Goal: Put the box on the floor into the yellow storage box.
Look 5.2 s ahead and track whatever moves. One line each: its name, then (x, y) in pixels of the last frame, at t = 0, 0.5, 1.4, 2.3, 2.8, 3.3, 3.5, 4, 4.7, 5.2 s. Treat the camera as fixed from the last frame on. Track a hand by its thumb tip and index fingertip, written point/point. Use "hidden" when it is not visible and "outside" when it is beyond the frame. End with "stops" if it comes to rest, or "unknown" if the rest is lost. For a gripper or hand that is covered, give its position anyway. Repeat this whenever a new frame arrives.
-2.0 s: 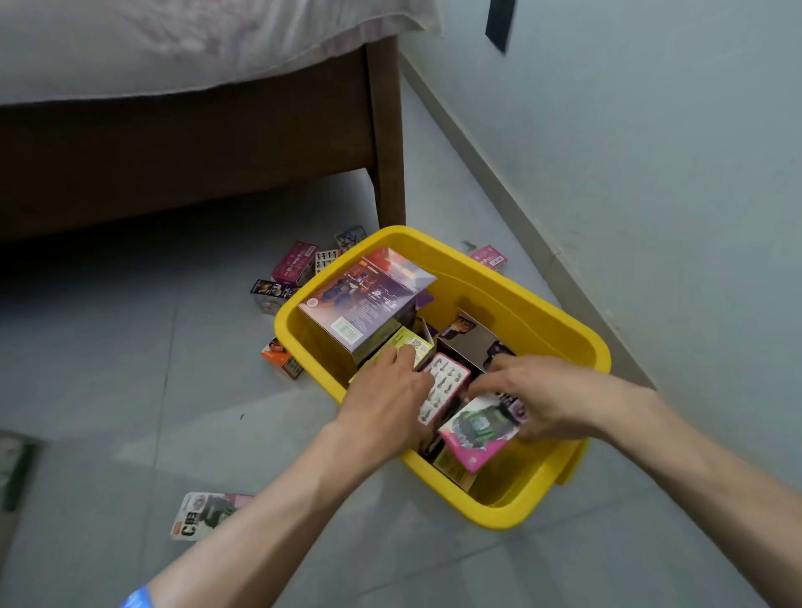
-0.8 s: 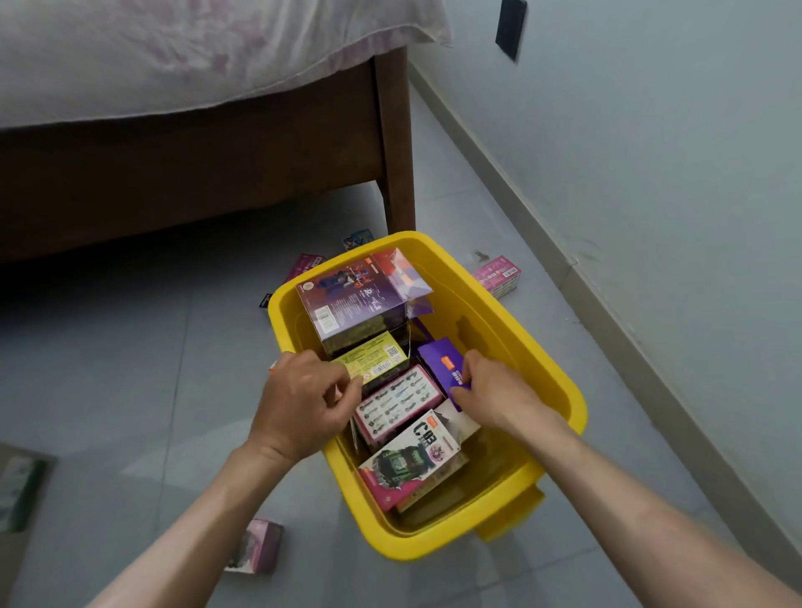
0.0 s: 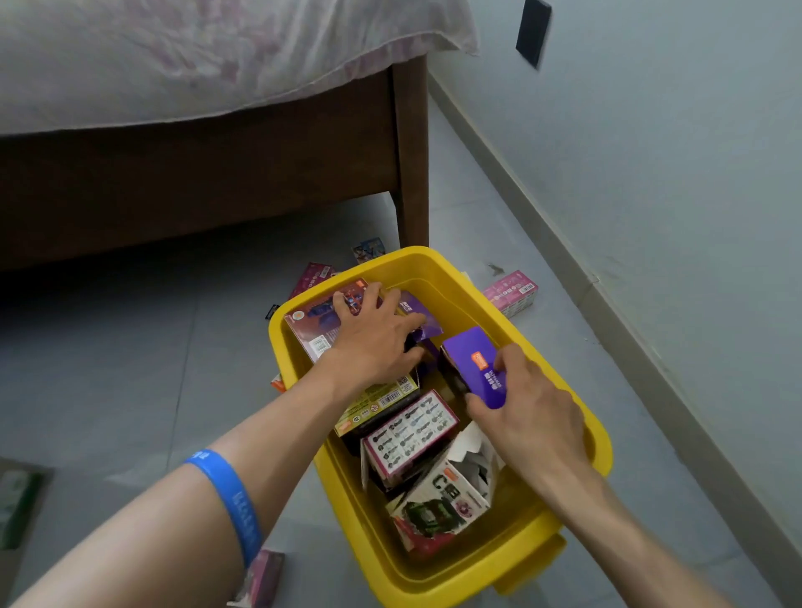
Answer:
large purple robot box: (341, 323) (324, 329) (306, 331) (293, 333) (302, 328) (308, 330) (308, 330) (288, 325) (292, 331) (288, 323)
black box with yellow-green end: (377, 404) (377, 404) (377, 404) (377, 404) (377, 404) (350, 388) (361, 401) (410, 303) (369, 309) (365, 296)
black box with purple end: (474, 366) (445, 319) (387, 319) (375, 351) stops
pink box with figure grid: (410, 436) (410, 436) (410, 436) (410, 436) (410, 436) (384, 433) (389, 443) (391, 433) stops
left hand: (424, 345)/(423, 316) (417, 339)/(400, 332) (395, 341)/(392, 322) (383, 355)/(377, 330) (356, 368)/(359, 335) (367, 413)/(360, 378) (373, 425)/(376, 389) (384, 327)/(368, 259) (361, 354)/(358, 311) (364, 336)/(351, 296)
right hand: (463, 390)/(496, 365) (436, 341)/(468, 320) (408, 351)/(406, 318) (448, 413)/(451, 392) (425, 429)/(437, 427) (411, 419)/(398, 368) (405, 426)/(386, 361) (428, 325)/(453, 274) (400, 301)/(407, 310) (396, 309)/(403, 280)

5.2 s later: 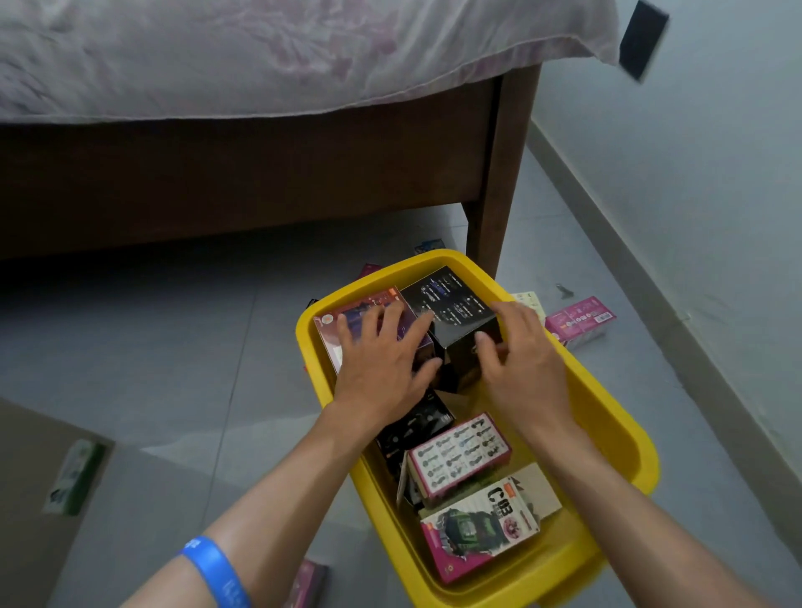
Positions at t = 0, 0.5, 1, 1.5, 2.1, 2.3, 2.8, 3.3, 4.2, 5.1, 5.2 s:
yellow plastic storage box: (476, 432) (476, 432) (476, 432) (476, 432) (476, 432) (476, 432) (516, 411) (511, 416) (615, 579) stops
large purple robot box: (363, 332) (472, 465) stops
black box with yellow-green end: (450, 313) (567, 392) stops
pink box with figure grid: (459, 456) (459, 456) (460, 464) (603, 592) stops
pink and white C03 box: (306, 585) (306, 585) (248, 444) (449, 423) (528, 548) stops
orange and white C01 box: (321, 388) (321, 388) (321, 388) (321, 388) (321, 388) (358, 354) (341, 365) (341, 365) (697, 393) (744, 457) (660, 477)
dark blue box with colorful robot art: (330, 320) (330, 320) (330, 320) (330, 320) (330, 320) (330, 320) (328, 312) (320, 317) (561, 463) (688, 524) (707, 523)
left hand: (438, 353)/(426, 309) (270, 412)/(286, 383) (265, 478)/(245, 442) (451, 457)/(433, 388) (391, 358)/(392, 366) (363, 351)/(358, 340) (350, 342)/(348, 308) (339, 336)/(339, 319) (701, 437)/(661, 383) (699, 510)/(701, 424) (649, 478)/(663, 442)
right hand: (479, 331)/(487, 299) (563, 408)/(560, 347) (510, 447)/(481, 437) (527, 508)/(528, 508) (551, 428)/(579, 452) (435, 374)/(444, 378) (403, 343)/(415, 362) (406, 338)/(414, 358) (708, 375)/(669, 345) (799, 516)/outside outside

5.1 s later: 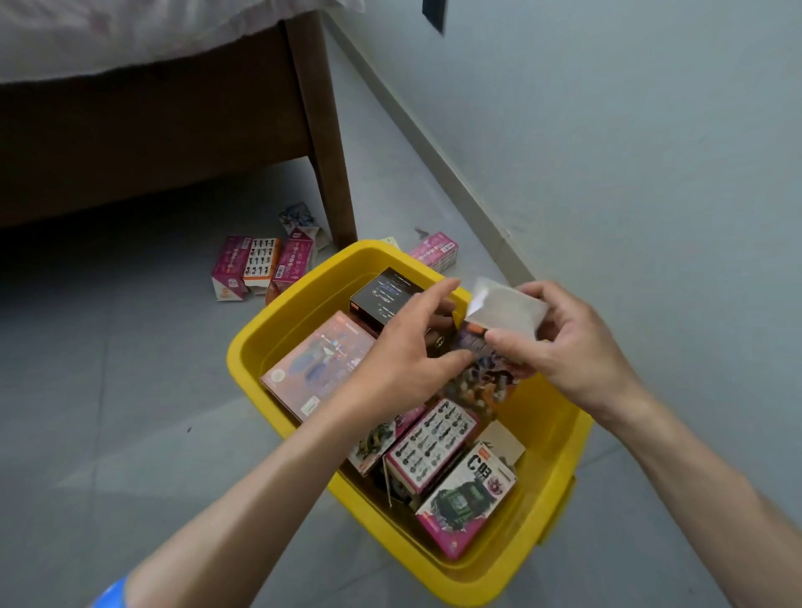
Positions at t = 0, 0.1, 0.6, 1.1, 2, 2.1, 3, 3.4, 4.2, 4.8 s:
yellow plastic storage box: (414, 420) (414, 420) (427, 420) (299, 455) (276, 546) stops
orange and white C01 box: (504, 316) (458, 348) (313, 449) stops
dark blue box with colorful robot art: (482, 376) (498, 373) (285, 592) stops
orange and white C01 box: (261, 262) (261, 262) (261, 262) (261, 262) (250, 281) (256, 293) (211, 308) (282, 464) (366, 560) (339, 581)
magenta toy box: (292, 263) (292, 263) (292, 263) (292, 263) (294, 264) (301, 281) (348, 337) (358, 291) (456, 473) (439, 526)
magenta toy box: (231, 266) (231, 266) (231, 266) (231, 266) (231, 266) (207, 268) stops
left hand: (461, 354)/(461, 295) (434, 344)/(443, 316) (329, 310)/(333, 285) (231, 289)/(224, 290) (215, 309)/(214, 295) (212, 303)/(210, 287) (225, 324)/(210, 252) (309, 453)/(299, 420) (356, 473)/(352, 502) (348, 533)/(322, 508)
right hand: (495, 331)/(514, 299) (516, 337)/(541, 314) (452, 315)/(461, 292) (257, 344)/(250, 353) (260, 331)/(250, 284) (268, 345)/(255, 304) (300, 333)/(301, 295) (298, 278)/(307, 219) (354, 388)/(364, 373) (315, 459)/(346, 450)

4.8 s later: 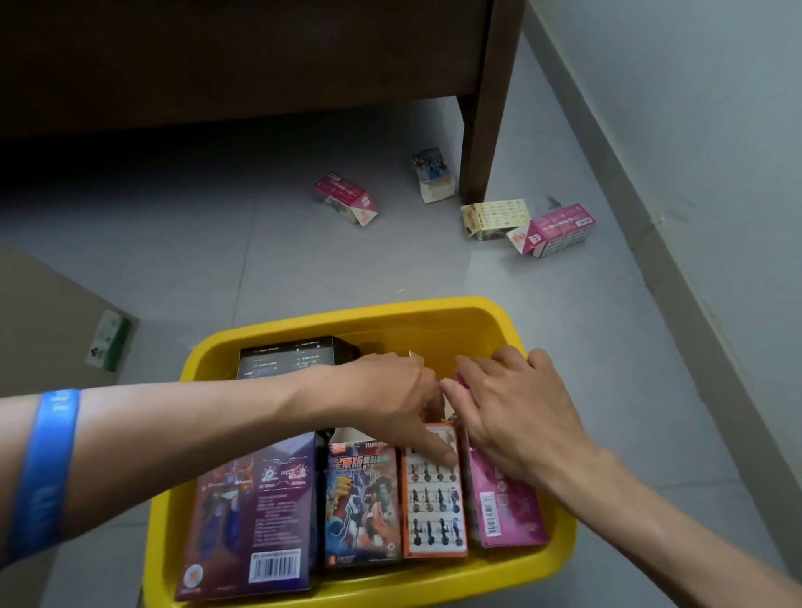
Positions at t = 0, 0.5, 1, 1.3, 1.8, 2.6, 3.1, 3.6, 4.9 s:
orange and white C01 box: (434, 491) (452, 475) stops
magenta toy box: (501, 489) (514, 456) stops
light blue cartoon box: (432, 174) (432, 174) (432, 174) (432, 174) (433, 162) (419, 192) (424, 271) (414, 243) (398, 238)
pale yellow toy box: (496, 218) (496, 218) (496, 218) (504, 211) (484, 226) (484, 226) (484, 226) (484, 226) (473, 247)
left hand: (461, 452)/(432, 425) (401, 253)/(399, 256) (409, 240)/(412, 222) (480, 230)/(492, 209) (447, 192)/(448, 179) (424, 228)/(430, 203) (408, 272)/(426, 239) (407, 263)/(393, 220) (402, 264)/(384, 192)
right hand: (447, 378)/(462, 383) (453, 253)/(448, 261) (471, 319)/(475, 268) (475, 326)/(476, 268) (480, 320)/(477, 263) (474, 323)/(474, 262) (473, 329)/(473, 269) (474, 281)/(475, 256) (464, 242)/(476, 229)

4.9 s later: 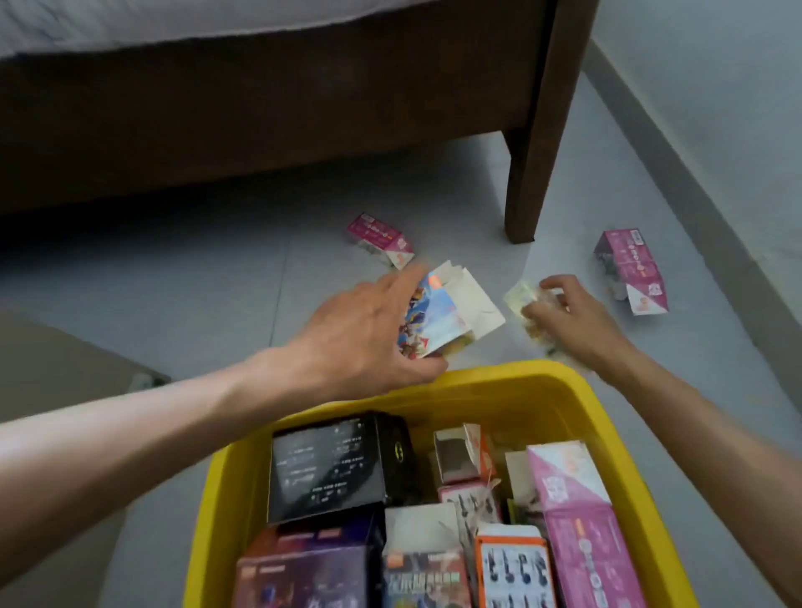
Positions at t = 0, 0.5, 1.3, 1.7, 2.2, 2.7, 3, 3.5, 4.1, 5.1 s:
yellow plastic storage box: (432, 508) (432, 508) (432, 508) (432, 508) (432, 508) (437, 540) (435, 547) (432, 565) (443, 430) (443, 430)
magenta toy box: (381, 239) (381, 239) (381, 239) (381, 239) (381, 239) (381, 239) (381, 239) (381, 239) (376, 234) (409, 283)
light blue cartoon box: (445, 311) (476, 464) hidden hidden hidden hidden hidden hidden hidden hidden
pale yellow toy box: (533, 308) (603, 370) (432, 455) (532, 369) (515, 432) (480, 434) (449, 462) (447, 477) (462, 476) (462, 476)
left hand: (454, 357)/(429, 264) (478, 502)/(457, 442) (444, 491)/(476, 402) (493, 400)/(500, 379) (437, 410)/(441, 378) (423, 413)/(428, 407) (418, 413)/(416, 412) (430, 416)/(417, 394) (400, 271)/(403, 249) (439, 279)/(442, 242)
right hand: (522, 305)/(534, 285) (584, 375)/(552, 344) (476, 465)/(436, 373) (563, 429)/(549, 362) (510, 438)/(497, 388) (497, 429)/(532, 400) (470, 447)/(506, 439) (462, 433)/(474, 440) (505, 370)/(493, 313) (501, 373)/(495, 331)

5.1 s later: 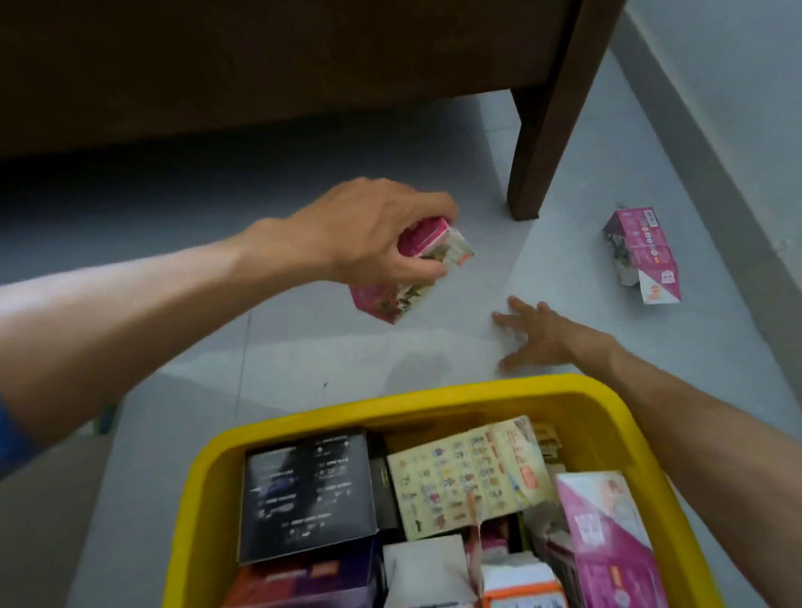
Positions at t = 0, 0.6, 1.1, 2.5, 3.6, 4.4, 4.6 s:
magenta toy box: (411, 270) (519, 519) (541, 343) (540, 391) stops
magenta toy box: (643, 253) (643, 253) (655, 249) (558, 268) (506, 340) (502, 349) (497, 350)
left hand: (452, 270)/(454, 223) (550, 532)/(529, 424) (536, 368)/(544, 320) (576, 334)/(570, 227) (506, 376)/(518, 279) (508, 381)/(516, 293) (489, 380)/(519, 315)
right hand: (503, 364)/(497, 316) (585, 340)/(580, 330) (641, 315)/(663, 261) (608, 279)/(594, 187) (522, 327)/(516, 369) (515, 344)/(532, 388) (509, 348)/(525, 392)

